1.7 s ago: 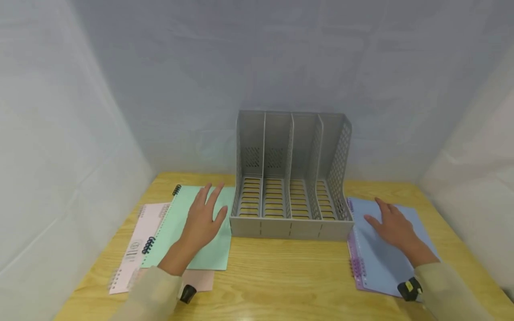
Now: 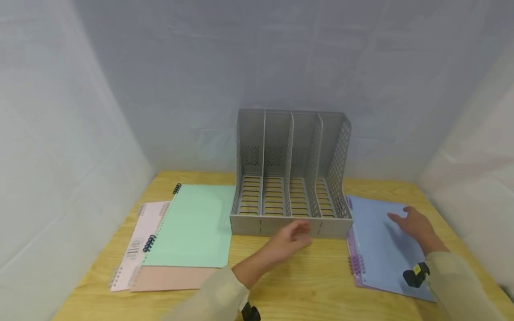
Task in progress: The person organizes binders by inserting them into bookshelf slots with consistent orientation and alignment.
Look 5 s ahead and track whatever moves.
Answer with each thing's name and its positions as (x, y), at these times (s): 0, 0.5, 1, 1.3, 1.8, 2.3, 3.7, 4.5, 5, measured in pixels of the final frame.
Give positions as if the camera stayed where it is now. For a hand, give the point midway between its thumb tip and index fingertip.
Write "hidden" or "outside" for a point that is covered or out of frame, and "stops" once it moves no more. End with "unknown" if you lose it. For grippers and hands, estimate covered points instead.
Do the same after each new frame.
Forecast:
light blue spiral notebook: (390, 246) (390, 246) (390, 246) (390, 246) (390, 246) (391, 246) (397, 246) (402, 240) (392, 234)
left hand: (304, 229) (320, 237) (336, 241) (343, 238) (345, 240) (345, 239) (353, 241) (356, 240) (342, 234)
right hand: (388, 211) (398, 217) unknown

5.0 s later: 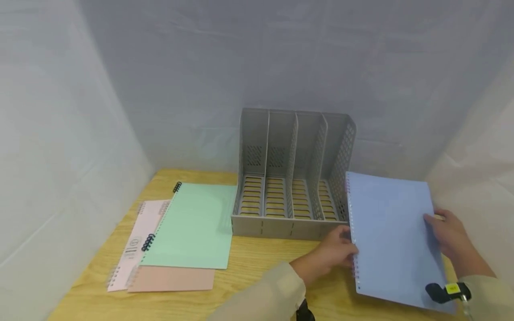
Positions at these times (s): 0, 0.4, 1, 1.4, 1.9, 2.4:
light blue spiral notebook: (396, 238) (378, 238) (351, 238) (335, 236) (327, 236) (318, 236)
left hand: (345, 237) (331, 236) (303, 233) (293, 230) (284, 233) (276, 233)

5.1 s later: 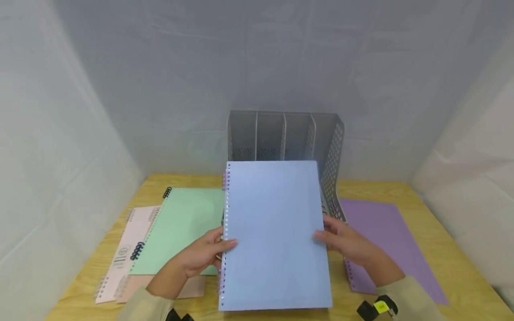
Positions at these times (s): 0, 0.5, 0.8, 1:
light blue spiral notebook: (274, 233) (262, 227) (255, 225) (255, 224)
left hand: (234, 230) (226, 227) (222, 224) (221, 224)
right hand: (306, 217) (322, 203) stops

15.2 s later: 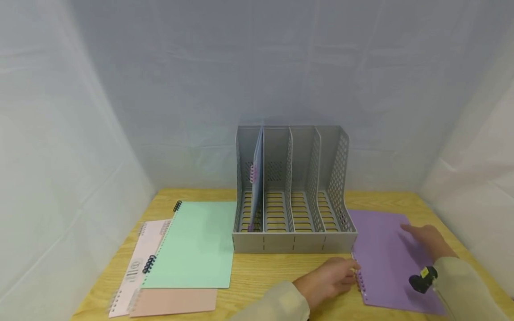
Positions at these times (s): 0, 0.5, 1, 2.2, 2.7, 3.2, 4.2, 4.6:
purple spiral notebook: (392, 258) (392, 258) (393, 258) (397, 261) (399, 259) (399, 252) (385, 241) (377, 238)
left hand: (345, 265) (346, 264) (345, 262) (364, 268) (363, 267) (359, 262) (343, 258) (339, 254)

